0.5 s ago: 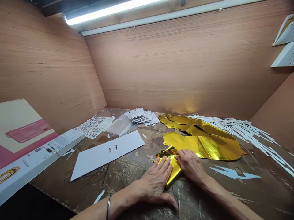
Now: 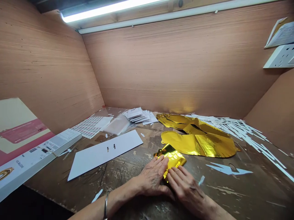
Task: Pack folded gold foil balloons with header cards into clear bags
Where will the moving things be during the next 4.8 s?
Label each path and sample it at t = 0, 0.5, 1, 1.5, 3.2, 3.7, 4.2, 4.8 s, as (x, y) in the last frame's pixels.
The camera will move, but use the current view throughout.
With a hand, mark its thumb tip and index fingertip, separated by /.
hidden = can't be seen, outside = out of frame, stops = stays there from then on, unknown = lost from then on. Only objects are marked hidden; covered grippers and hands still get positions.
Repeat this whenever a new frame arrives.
gold foil balloon: (172, 159) (174, 157) (177, 155) (182, 156) hidden (161, 166) (159, 168) hidden
white printed header card: (107, 152) (107, 152) (107, 152) (107, 152) (114, 145) (143, 164) (139, 164) (164, 176)
left hand: (173, 195)/(169, 160) (167, 161)/(168, 158) (173, 166)/(176, 159) (175, 162)/(176, 159) (116, 152)/(111, 153) (140, 175)/(146, 169) (126, 146)/(126, 141) (168, 204)/(163, 164)
right hand: (173, 181)/(167, 176) (185, 160)/(187, 167) (184, 157)/(185, 156) (184, 164)/(182, 155) unknown

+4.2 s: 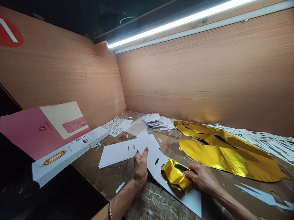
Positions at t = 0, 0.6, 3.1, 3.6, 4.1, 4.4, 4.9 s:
white printed header card: (158, 165) (183, 183) hidden hidden (187, 147) (193, 147) (197, 143)
clear plastic bag: (137, 127) hidden (140, 127) (141, 126) (136, 125) (177, 149) (177, 171)
left hand: (146, 146)/(146, 143) (187, 212)/(181, 171) (140, 125)/(138, 124) (139, 123)/(137, 122) (151, 134)/(152, 136) (182, 163)/(182, 158) (186, 168)/(185, 170)
right hand: (187, 170)/(193, 177) (195, 172)/(193, 174) unknown

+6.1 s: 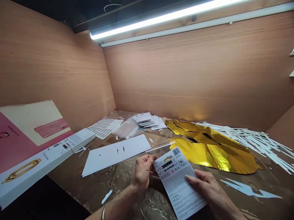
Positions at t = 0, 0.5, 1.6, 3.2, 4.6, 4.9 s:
white printed header card: (180, 182) (190, 172) (186, 168) hidden (183, 155) (179, 158)
clear plastic bag: (163, 156) (188, 177) (186, 174) hidden (183, 157) (180, 161)
white straw: hidden hidden hidden hidden (203, 164) (199, 173)
left hand: (158, 155)/(158, 160) (181, 162)/(182, 163) (176, 177)/(182, 178) unknown
right hand: (186, 175)/(180, 177) (206, 174)/(201, 163) unknown

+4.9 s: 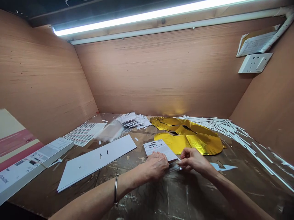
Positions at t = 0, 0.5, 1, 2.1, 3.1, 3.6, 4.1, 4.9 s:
white printed header card: (160, 152) (156, 159) hidden (152, 165) (151, 164) (125, 145) (133, 132) (140, 129)
clear plastic bag: (162, 155) (157, 163) hidden (153, 168) (151, 164) (125, 145) (133, 132) (140, 129)
left hand: (163, 167)/(164, 164) (166, 161)/(162, 149) unknown
right hand: (179, 161)/(181, 161) (177, 170)/(175, 175) (186, 203)/(190, 212) unknown

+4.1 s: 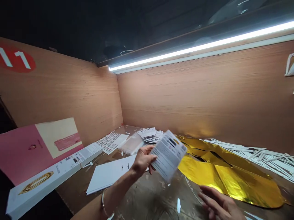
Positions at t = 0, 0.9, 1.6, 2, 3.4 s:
white printed header card: (168, 155) (175, 164) (145, 132) (140, 132) (140, 132)
clear plastic bag: (168, 155) (175, 164) (145, 132) (140, 132) (140, 132)
gold foil balloon: (225, 177) (225, 177) (225, 177) (216, 177) (225, 174)
left hand: (158, 159)/(161, 156) (163, 161)/(164, 159) (146, 131)/(143, 132) (155, 130)/(155, 131) (226, 157)/(229, 161)

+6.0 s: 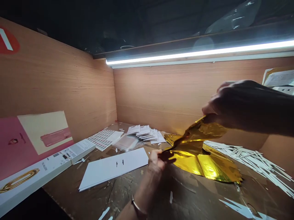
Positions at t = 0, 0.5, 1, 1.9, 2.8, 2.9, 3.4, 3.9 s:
gold foil balloon: (191, 139) (173, 189) (173, 189) (170, 190) (168, 202) (169, 201) (174, 187) (177, 188)
left hand: (160, 146)/(167, 148) (138, 148)/(139, 148) (149, 144)/(148, 144) outside unknown

